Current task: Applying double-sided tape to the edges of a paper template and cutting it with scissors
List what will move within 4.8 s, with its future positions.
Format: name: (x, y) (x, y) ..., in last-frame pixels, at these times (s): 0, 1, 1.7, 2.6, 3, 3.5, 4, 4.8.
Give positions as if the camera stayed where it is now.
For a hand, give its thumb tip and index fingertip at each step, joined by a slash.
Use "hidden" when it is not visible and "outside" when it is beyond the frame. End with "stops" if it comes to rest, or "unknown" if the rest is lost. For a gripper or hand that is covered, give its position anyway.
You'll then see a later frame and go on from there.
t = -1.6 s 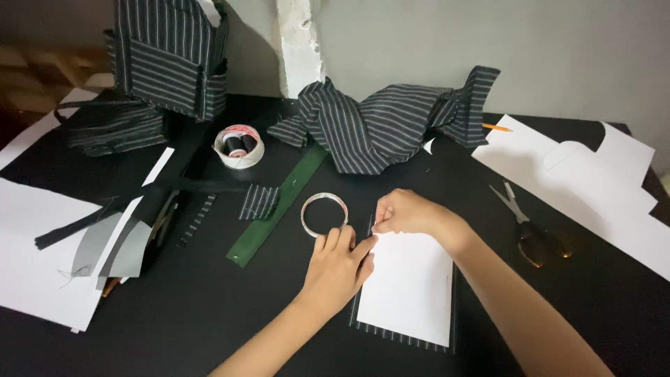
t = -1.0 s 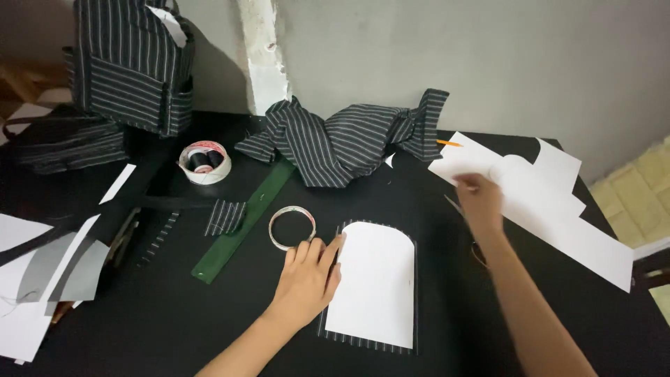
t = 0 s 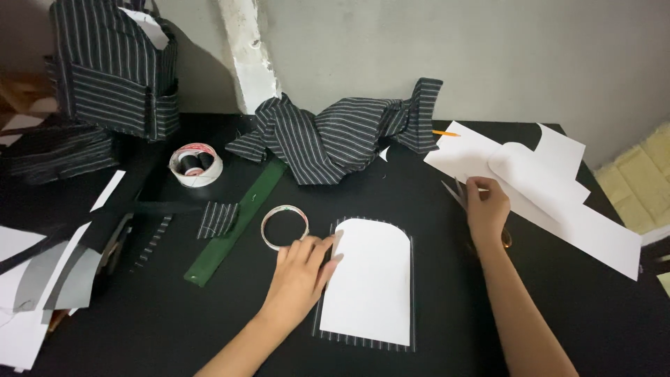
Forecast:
small white strip of tape: hidden (439, 197) (406, 231) (389, 234) (394, 233) (400, 251) (408, 228) (395, 233)
left hand: (337, 262)/(336, 238) (361, 302)/(355, 268) (389, 317)/(382, 277) (376, 256)/(375, 241) (371, 249)/(375, 238) (387, 255)/(387, 253) (390, 264)/(394, 252) (388, 262)/(391, 240)
right hand: (472, 181)/(469, 182) (442, 205)/(437, 200) (428, 228)/(419, 221) (398, 236)/(400, 217) (403, 204)/(398, 207) (411, 214)/(394, 221) (427, 221)/(416, 218) (403, 241)/(412, 222)

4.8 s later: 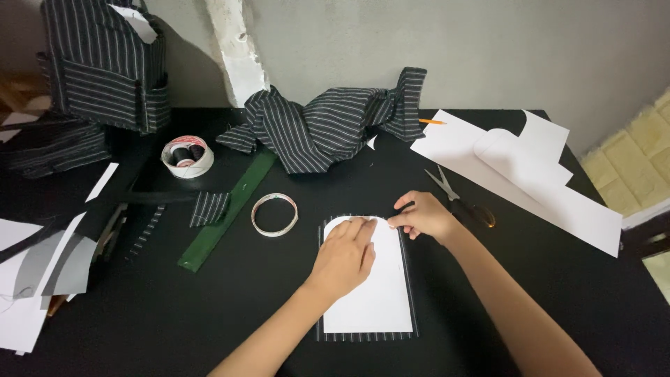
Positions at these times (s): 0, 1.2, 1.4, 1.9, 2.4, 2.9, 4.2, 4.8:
thin roll of double-sided tape: (274, 215) (274, 215) (274, 215) (274, 215) (274, 215) (274, 215) (299, 218) (333, 225)
scissors with black and orange handles: (457, 201) (457, 201) (457, 201) (457, 201) (457, 201) (457, 201) (460, 200) (419, 212)
left hand: (372, 246)/(375, 225) (373, 248)/(382, 226) (374, 247)/(383, 225) (374, 249)/(382, 226) (373, 249)/(382, 225) (373, 248)/(378, 222) (303, 237)/(302, 241) (343, 249)/(342, 246)
right hand: (388, 226)/(398, 209) (389, 225)/(393, 214) (391, 225)/(394, 216) (391, 230)/(393, 219) (401, 227)/(394, 223) (415, 236)/(392, 232) (454, 215)/(480, 206) (392, 222)/(388, 203)

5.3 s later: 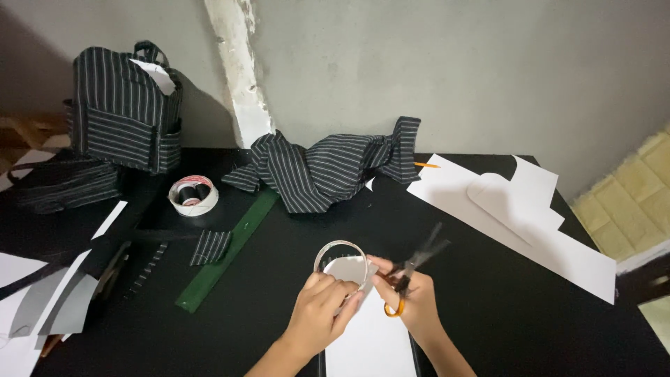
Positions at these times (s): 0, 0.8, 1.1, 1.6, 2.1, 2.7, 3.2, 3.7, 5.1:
thin roll of double-sided tape: (341, 265) (311, 253) (322, 259) (321, 255) (285, 236) (263, 244) stops
scissors with black and orange handles: (409, 268) (383, 280) (363, 293) (364, 293) (380, 272) (367, 285) (370, 285) (361, 297) (356, 303)
small white strip of tape: hidden (331, 251) (341, 256) (336, 254) (364, 236) (331, 270) (328, 269) (322, 257) (323, 262)
left hand: (360, 295)/(356, 293) (315, 268)/(315, 275) (325, 274)/(323, 281) (320, 271)/(321, 277) (300, 256)/(297, 247) (323, 273)/(324, 276) (323, 266)/(322, 269) stops
right hand: (374, 280)/(367, 261) (367, 294)/(374, 282) (350, 310)/(377, 303) (352, 316)/(392, 314) (370, 280)/(402, 291) (393, 295)/(385, 268) (390, 297)/(386, 275) (347, 315)/(370, 325) (342, 325)/(374, 329)

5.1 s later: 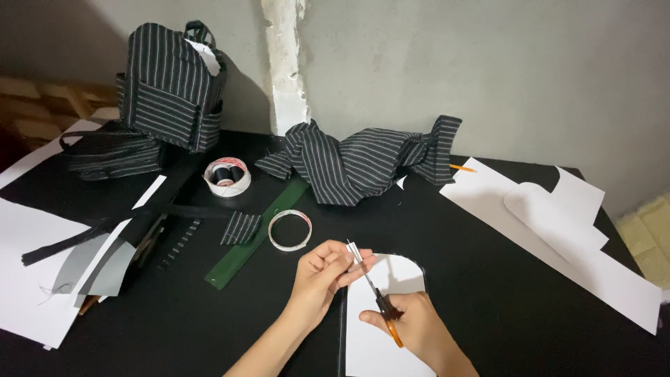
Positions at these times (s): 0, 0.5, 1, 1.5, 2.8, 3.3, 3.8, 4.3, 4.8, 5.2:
scissors with black and orange handles: (379, 297) (399, 289) (467, 248) (461, 248) stops
small white strip of tape: (353, 252) (351, 242) (370, 277) (389, 311) (352, 256) (353, 257) (352, 260) (353, 259) (354, 259) hidden
left hand: (350, 253)/(353, 256) (346, 248)/(351, 250) (367, 277)/(367, 296) (381, 300)/(383, 322) (354, 280)/(343, 259) (355, 279)/(351, 262) stops
right hand: (363, 318)/(395, 326) (380, 302)/(385, 298) (465, 265)/(476, 258) (395, 314)/(390, 315) (355, 246)/(357, 254) (360, 247)/(358, 254) (352, 252)/(364, 258) (354, 253)/(358, 257) (352, 255)/(359, 258) (363, 253)/(368, 248)

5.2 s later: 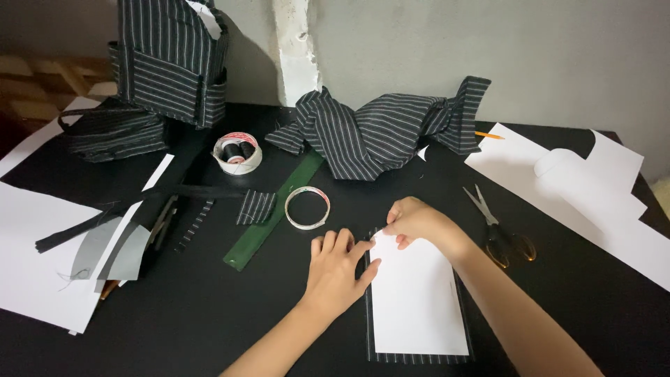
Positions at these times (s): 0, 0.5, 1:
left hand: (379, 261)/(372, 244) (380, 261)/(367, 247) (356, 241)/(359, 234)
right hand: (383, 230)/(388, 225) (483, 178)/(480, 184) (479, 196)/(477, 196)

